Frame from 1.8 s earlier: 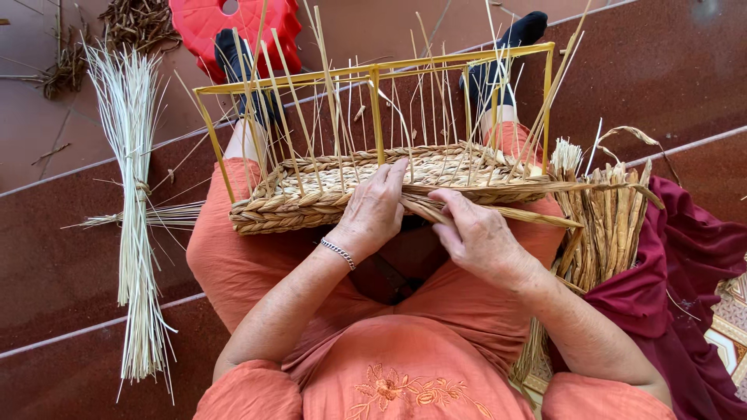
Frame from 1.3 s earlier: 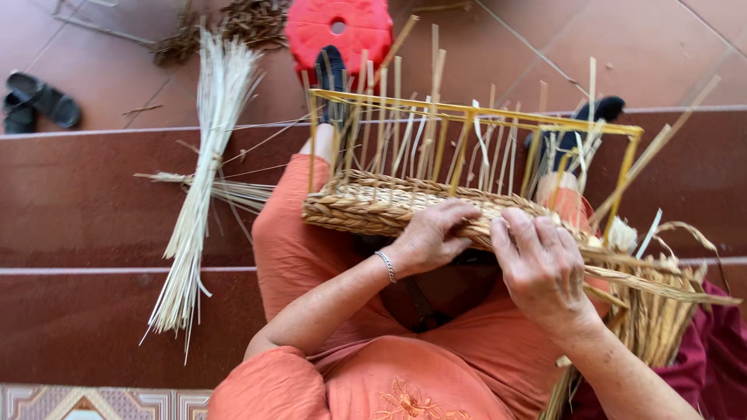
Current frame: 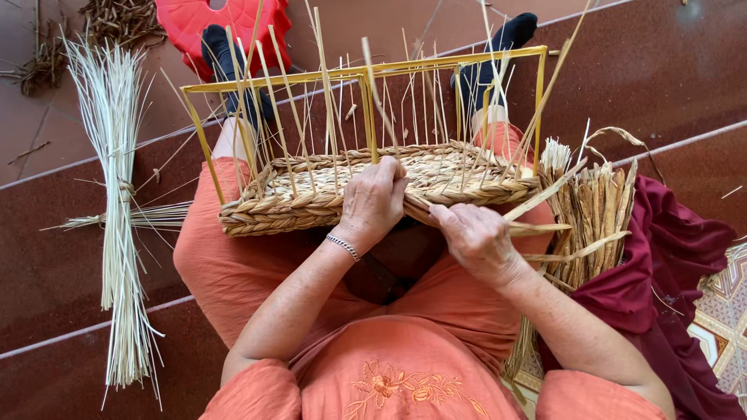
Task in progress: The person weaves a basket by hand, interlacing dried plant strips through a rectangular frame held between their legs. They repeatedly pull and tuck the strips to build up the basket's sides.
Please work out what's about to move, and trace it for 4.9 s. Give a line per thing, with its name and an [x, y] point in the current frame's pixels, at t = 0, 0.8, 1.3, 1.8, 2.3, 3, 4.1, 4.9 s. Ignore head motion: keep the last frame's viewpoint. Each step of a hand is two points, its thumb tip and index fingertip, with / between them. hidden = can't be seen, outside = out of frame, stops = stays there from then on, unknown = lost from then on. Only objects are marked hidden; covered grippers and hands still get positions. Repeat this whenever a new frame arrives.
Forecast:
woven basket with yellow rectangular frame: [373, 171] [367, 172] [370, 169] [365, 171] [364, 171] [364, 171] [359, 171] [355, 175]
left hand: [405, 178]/[397, 174] [403, 185]/[421, 172] [425, 214]/[416, 194] [404, 210]/[408, 205] [408, 174]/[396, 148] [419, 213]/[428, 185] [418, 179]/[411, 174] [413, 173]/[415, 161]
right hand: [432, 212]/[439, 206] [454, 229]/[458, 214] [459, 187]/[470, 182] [427, 192]/[454, 184] [450, 192]/[465, 189] [452, 191]/[441, 175] [452, 196]/[471, 195] [653, 213]/[677, 223]

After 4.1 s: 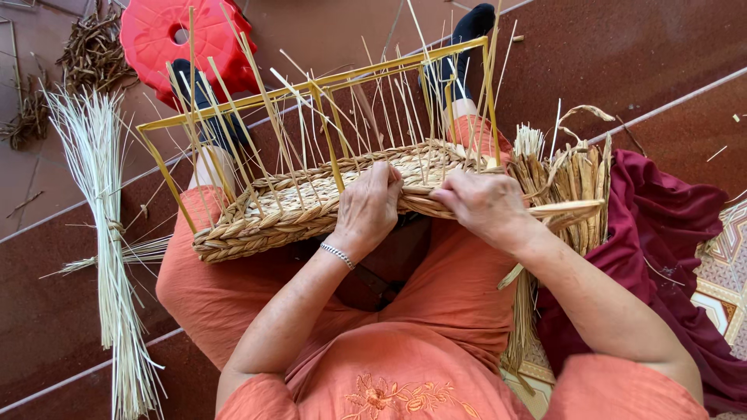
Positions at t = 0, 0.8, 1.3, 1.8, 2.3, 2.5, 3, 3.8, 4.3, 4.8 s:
left hand: [400, 181]/[392, 177] [395, 175]/[394, 163] [391, 178]/[397, 169] [410, 172]/[417, 164] [430, 219]/[422, 195] [434, 196]/[420, 185] [410, 204]/[411, 197] [414, 169]/[412, 164] [420, 182]/[438, 159] [444, 209]/[439, 190]
right hand: [436, 193]/[455, 190] [641, 184]/[667, 191] [459, 222]/[468, 196] [454, 232]/[458, 215] [433, 162]/[444, 165] [462, 175]/[470, 172] [421, 183]/[444, 174] [442, 218]/[458, 193] [453, 199]/[450, 188] [456, 189]/[473, 190]

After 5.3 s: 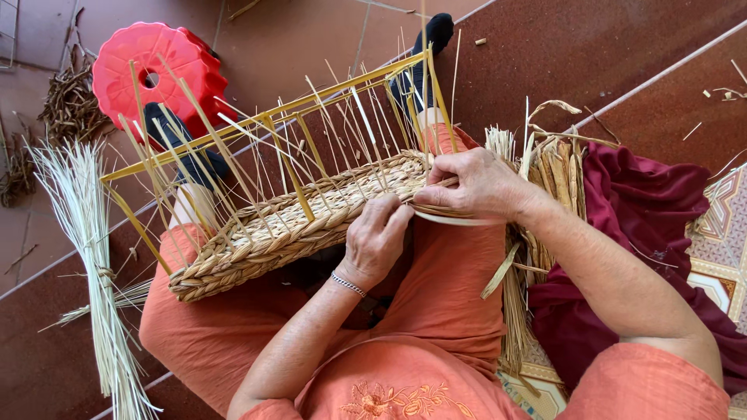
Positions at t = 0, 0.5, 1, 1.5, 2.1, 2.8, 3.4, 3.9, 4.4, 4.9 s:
woven basket with yellow rectangular frame: [308, 205] [301, 206] [286, 206] [289, 204] [289, 204] [290, 205] [300, 207] stops
dried tan plant strip: hidden hidden hidden hidden [519, 199] [507, 220] [491, 247] [527, 207] [574, 242] hidden
left hand: [403, 216]/[409, 210] [389, 204]/[389, 199] [377, 185]/[372, 168] [368, 187]/[362, 166] [367, 193]/[363, 176] [372, 198]/[367, 185] [389, 218]/[390, 216] [391, 216]/[391, 215] [390, 184]/[394, 165] [405, 215]/[416, 183]
right hand: [423, 200]/[436, 189] [409, 190]/[426, 187] [442, 216]/[445, 205] [528, 297]/[546, 290] [512, 214]/[510, 213] unknown

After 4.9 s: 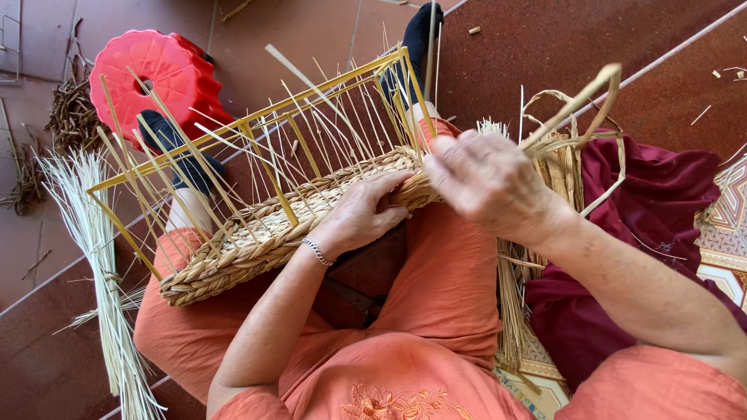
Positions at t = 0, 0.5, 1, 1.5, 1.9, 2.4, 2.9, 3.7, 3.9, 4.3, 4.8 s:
dried tan plant strip: hidden hidden hidden hidden hidden hidden hidden [553, 173] [552, 165] [554, 158] hidden
left hand: [400, 212]/[410, 179] [406, 181]/[406, 169] [402, 183]/[394, 177] [392, 172]/[396, 157] [413, 202]/[419, 159] [417, 172]/[414, 166] [408, 199]/[403, 197] [397, 184]/[394, 174] [396, 186]/[392, 176] [399, 185]/[396, 176] [400, 197]/[402, 190]
right hand: [445, 174]/[440, 163] [454, 163]/[453, 157] [419, 182]/[444, 175] [452, 202]/[447, 174] [468, 161]/[459, 148] [461, 150]/[457, 140] [427, 175]/[444, 171] [561, 185]/[558, 195] [548, 177]/[554, 180] [558, 153]/[559, 156] unknown

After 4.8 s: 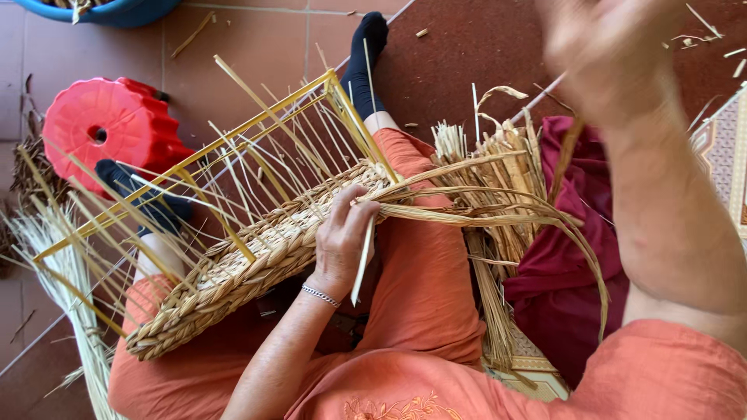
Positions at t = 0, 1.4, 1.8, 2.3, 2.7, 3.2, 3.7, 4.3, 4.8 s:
woven basket with yellow rectangular frame: [250, 240] [258, 240] [258, 237] [261, 234] [261, 235] [274, 234] [283, 224] [278, 229] [260, 236]
left hand: [372, 209]/[373, 203] [382, 186]/[391, 168] [395, 180]/[388, 177] [394, 167]/[386, 172] [393, 178]/[390, 164] [355, 239]/[346, 210] [330, 256]/[309, 231] [314, 262]/[304, 239] [393, 171]/[396, 178]

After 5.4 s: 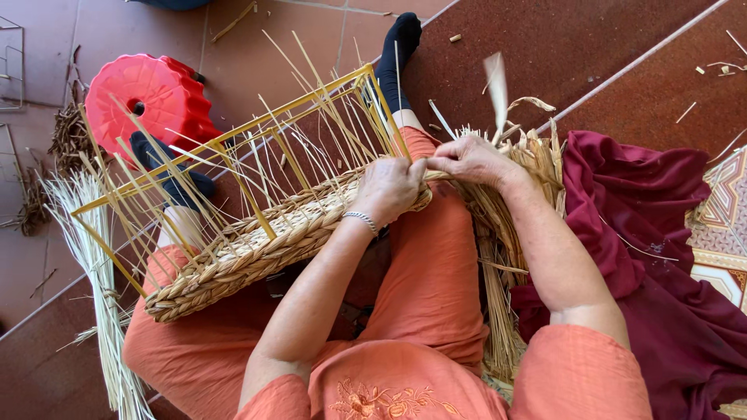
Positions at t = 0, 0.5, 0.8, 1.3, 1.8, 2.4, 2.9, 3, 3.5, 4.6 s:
woven basket with yellow rectangular frame: [273, 219] [274, 205] [267, 140] [349, 163] [350, 167] [352, 161] [350, 167] [351, 167] [360, 164] [342, 176]
left hand: [421, 160]/[407, 186] [409, 136]/[401, 162] [295, 59]/[309, 80] [244, 194]/[255, 205] [269, 206]/[270, 176] [301, 210]/[296, 185] [287, 235]/[279, 229] [286, 218]/[278, 217] [295, 196]/[287, 167] [312, 245]/[319, 215]
right hand: [425, 161]/[433, 162] [444, 143]/[436, 145] [389, 89]/[379, 92] [313, 227]/[310, 214] [332, 203]/[330, 190] [340, 181]/[349, 183] [333, 195]/[346, 180] [339, 202]/[358, 189] [393, 234]/[410, 204] [336, 182]/[333, 178]

